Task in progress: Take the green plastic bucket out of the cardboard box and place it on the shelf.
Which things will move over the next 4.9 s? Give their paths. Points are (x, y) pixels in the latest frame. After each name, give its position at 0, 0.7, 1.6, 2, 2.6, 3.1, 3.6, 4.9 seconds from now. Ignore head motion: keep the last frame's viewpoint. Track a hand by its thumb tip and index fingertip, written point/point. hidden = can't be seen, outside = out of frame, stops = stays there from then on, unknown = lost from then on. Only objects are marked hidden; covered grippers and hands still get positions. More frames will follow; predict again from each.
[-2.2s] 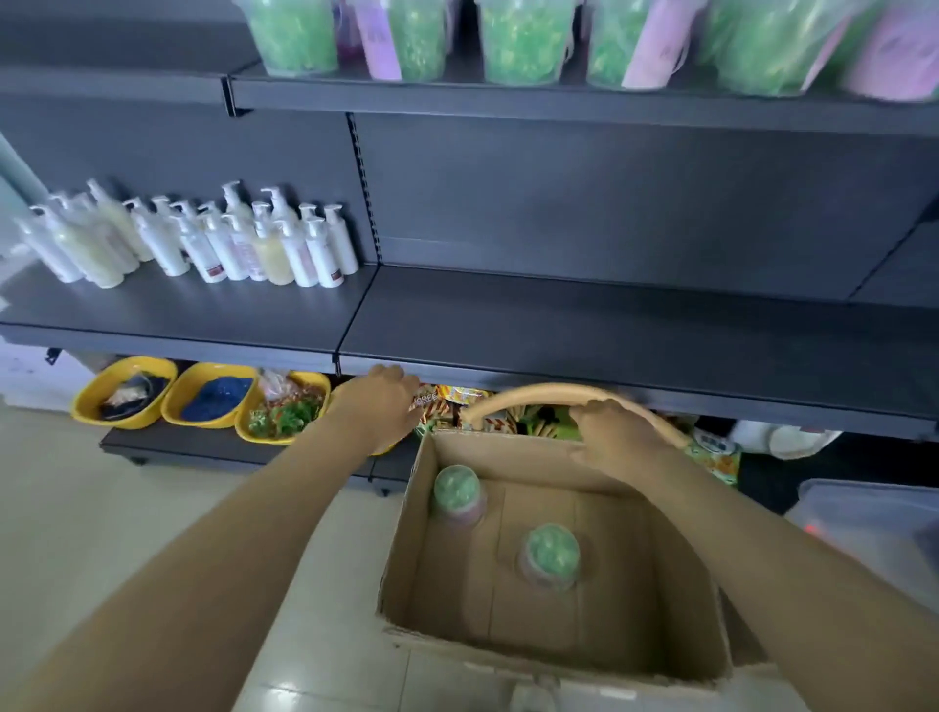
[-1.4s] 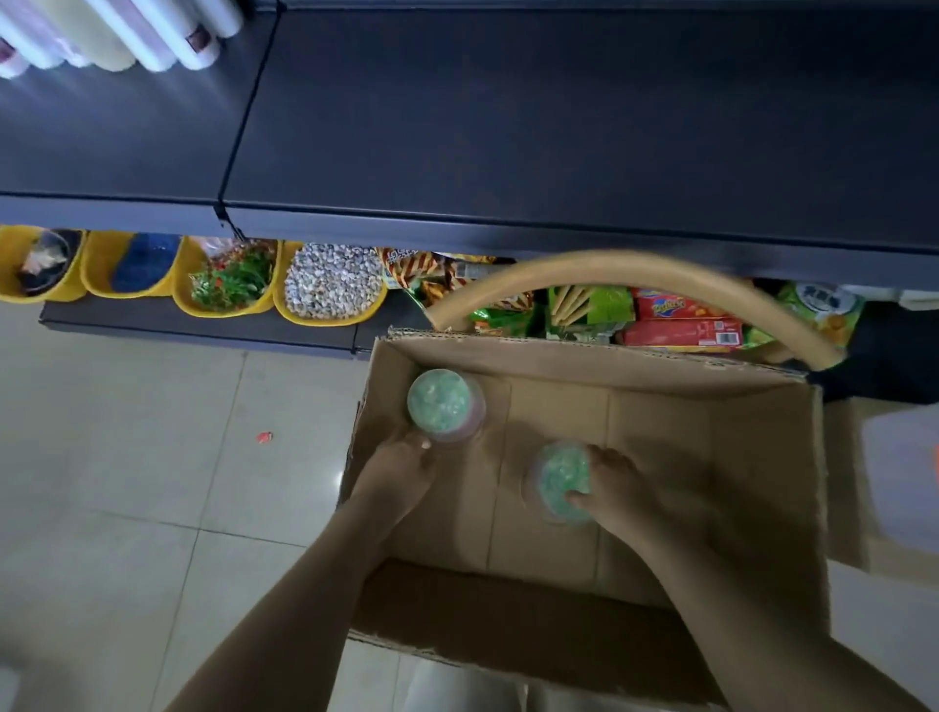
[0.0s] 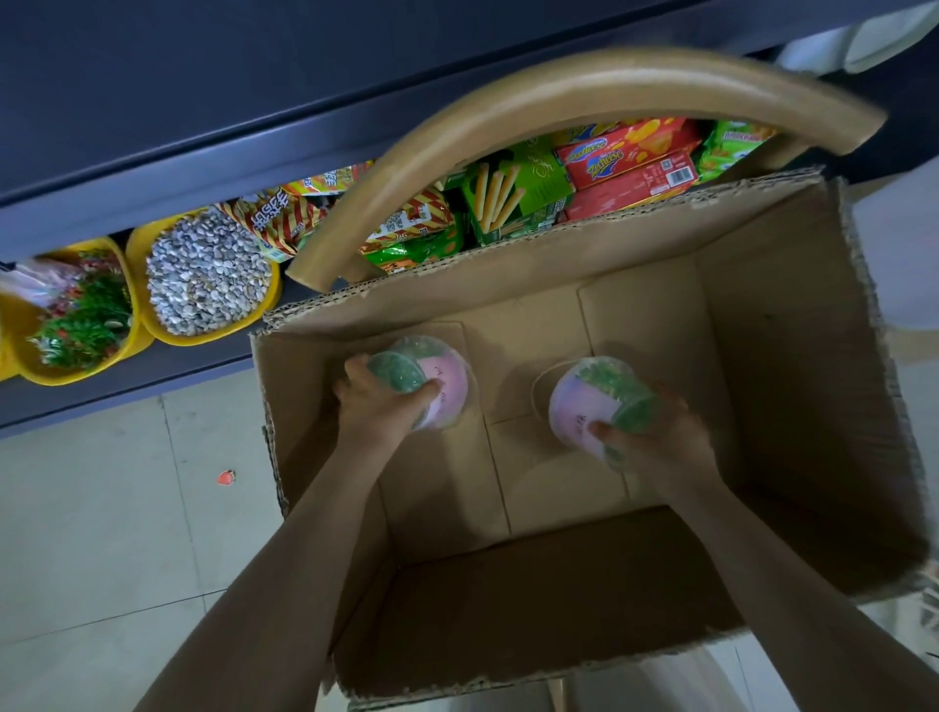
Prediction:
green pod bucket with pink label: (421, 380) (450, 396) (565, 346) hidden hidden hidden hidden hidden
green pod bucket with pink label: (602, 407) (601, 393) (928, 329) hidden hidden hidden hidden hidden
left hand: (438, 381)/(368, 355) (480, 410)/(440, 396) (564, 364)/(506, 291) unknown
right hand: (585, 423)/(641, 385) (590, 402)/(636, 402) (868, 379)/(806, 322) unknown

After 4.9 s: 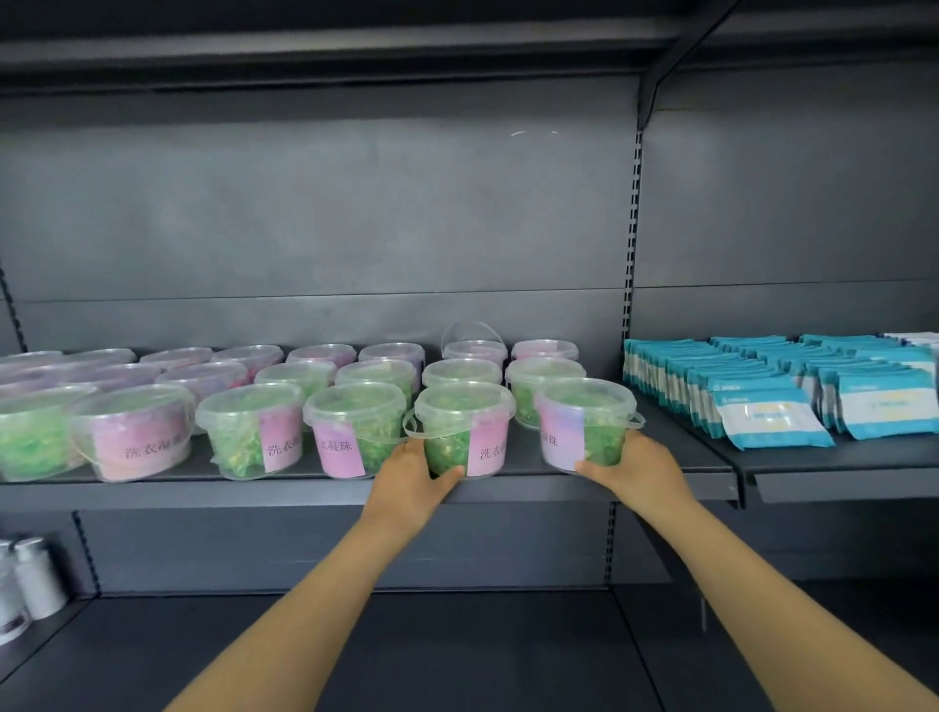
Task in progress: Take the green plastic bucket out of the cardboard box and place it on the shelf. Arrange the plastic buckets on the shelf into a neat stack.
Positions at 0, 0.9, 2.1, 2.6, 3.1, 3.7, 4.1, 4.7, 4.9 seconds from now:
left hand: (458, 464)/(432, 449) outside outside outside outside outside outside outside outside
right hand: (576, 461)/(589, 444) (206, 579)/(268, 518) outside outside outside outside outside outside outside

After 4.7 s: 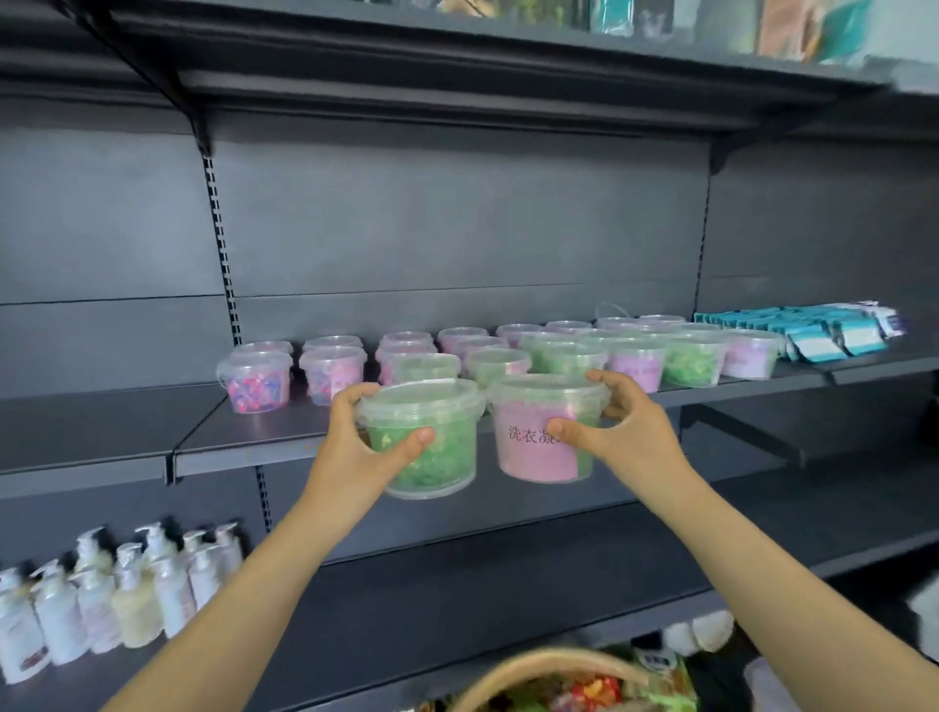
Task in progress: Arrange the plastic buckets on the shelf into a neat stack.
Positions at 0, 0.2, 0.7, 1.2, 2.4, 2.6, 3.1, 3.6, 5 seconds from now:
green pod bucket with clear lid: (423, 437) (490, 423) (557, 367) (551, 300) (548, 317) stops
green pod bucket with pink label: (546, 427) (626, 425) (646, 356) (636, 304) (596, 317) stops
left hand: (439, 431)/(384, 384) (492, 411)/(453, 370) (568, 356)/(527, 328) (559, 289)/(531, 271) (569, 317)/(525, 309) (546, 322)/(517, 305) (568, 322)/(559, 323) (674, 316)/(655, 319) (609, 310)/(596, 320)
right hand: (545, 427)/(577, 372) (631, 420)/(660, 365) (647, 349)/(677, 308) (637, 295)/(666, 273) (601, 319)/(617, 293) (607, 317)/(617, 304) (661, 333)/(661, 320) (762, 330)/(749, 315) (668, 318)/(675, 324)

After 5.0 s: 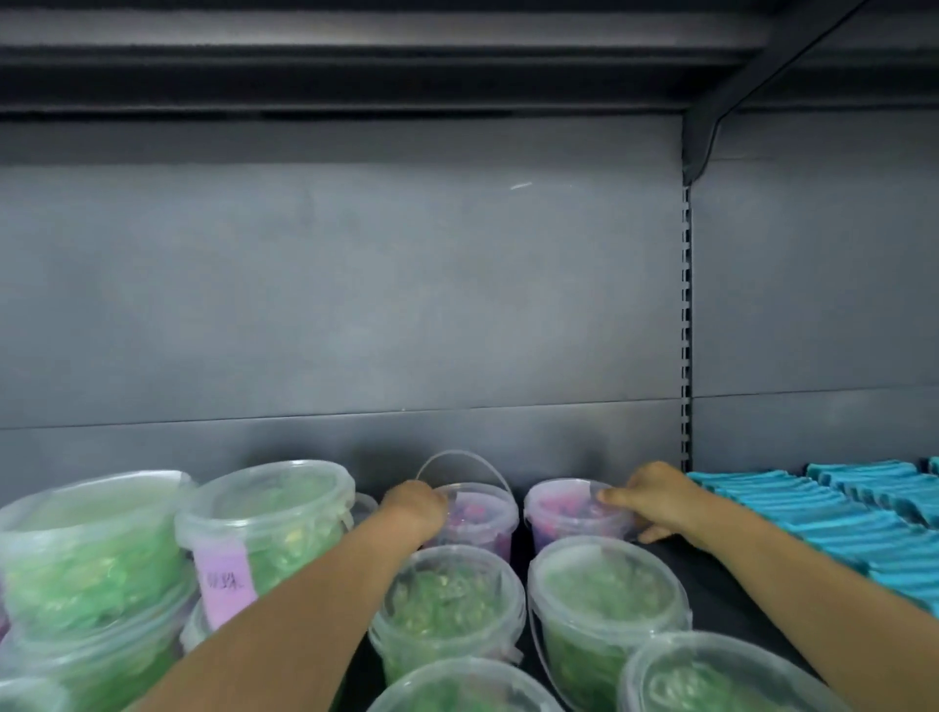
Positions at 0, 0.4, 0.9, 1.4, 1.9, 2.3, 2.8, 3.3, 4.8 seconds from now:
pink and blue pod bucket: (472, 520) (474, 514) (464, 438) outside hidden hidden hidden hidden outside
pink and blue pod bucket: (577, 512) (580, 503) (606, 430) (431, 511) hidden hidden hidden outside outside
left hand: (436, 478)/(424, 492) (442, 507)/(431, 524) (419, 421)/(415, 420) outside unknown
right hand: (596, 497)/(620, 512) (604, 518)/(616, 520) (641, 424)/(658, 418) (501, 493)/(542, 465) unknown

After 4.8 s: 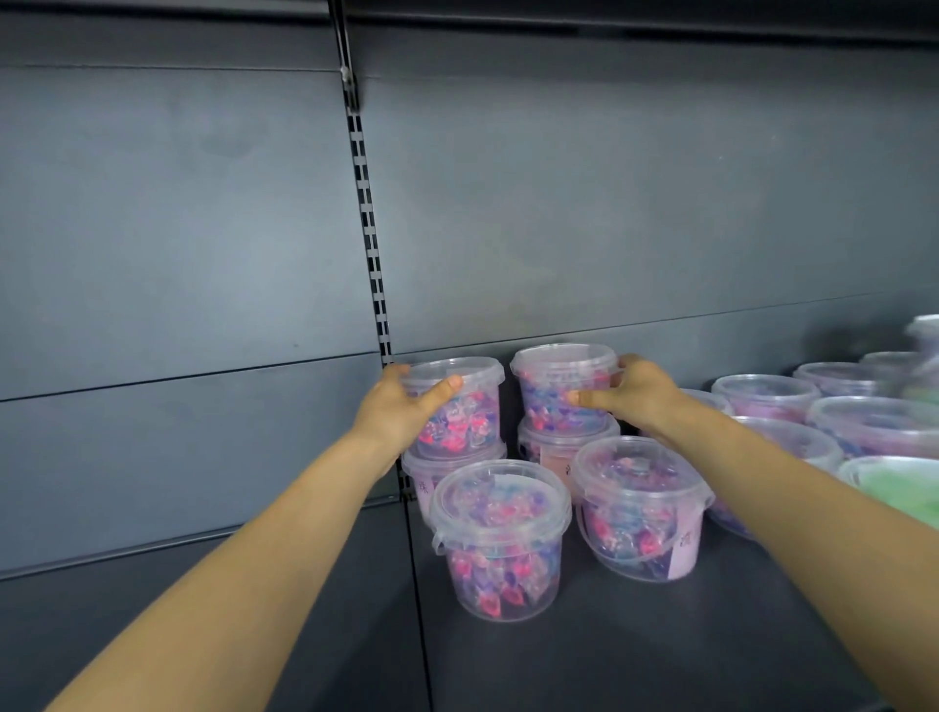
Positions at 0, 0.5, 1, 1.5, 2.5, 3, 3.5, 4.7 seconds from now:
green pod bucket with clear lid: outside outside outside outside outside outside outside (934, 361)
left hand: (461, 374)/(410, 364) (457, 386)/(407, 369) (677, 535)/(615, 508) unknown
right hand: (566, 396)/(588, 380) (619, 431)/(648, 419) outside unknown

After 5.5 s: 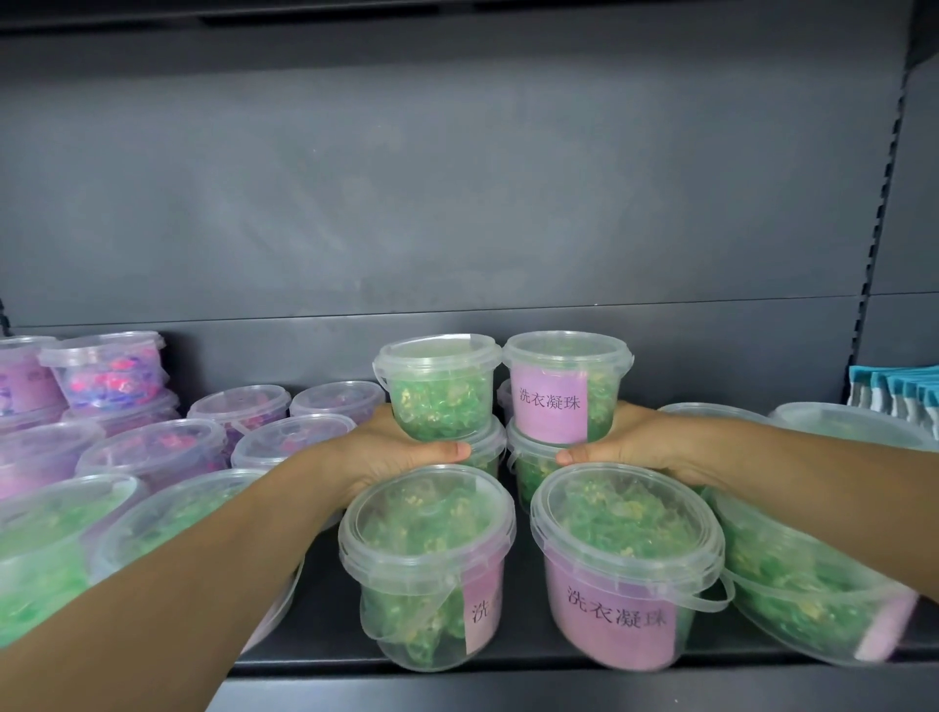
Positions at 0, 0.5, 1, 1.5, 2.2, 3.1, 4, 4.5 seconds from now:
green pod bucket with clear lid: (439, 386) (438, 370) (455, 256) (615, 207) (666, 290) (653, 351) (662, 354) (662, 354)
green pod bucket with pink label: (565, 386) (569, 369) (626, 251) (819, 215) (776, 294) (783, 347) stops
green pod bucket with clear lid: (468, 451) (454, 445) (466, 368) (625, 323) (668, 364) (658, 398) stops
green pod bucket with clear lid: (546, 455) (558, 447) (602, 364) (785, 336) (773, 369) (768, 398) (777, 403) (777, 403)
left hand: (475, 451)/(466, 411) (477, 435)/(464, 402) (495, 328)/(470, 309) (662, 278)/(629, 277) (703, 335)/(667, 322) (666, 402)/(633, 391) (869, 545)/(778, 496) (900, 621)/(808, 534)
right hand: (545, 473)/(542, 429) (554, 453)/(557, 411) (587, 349)/(601, 311) (765, 310)/(765, 284) (761, 353)/(754, 330) (794, 390)/(810, 380) outside outside

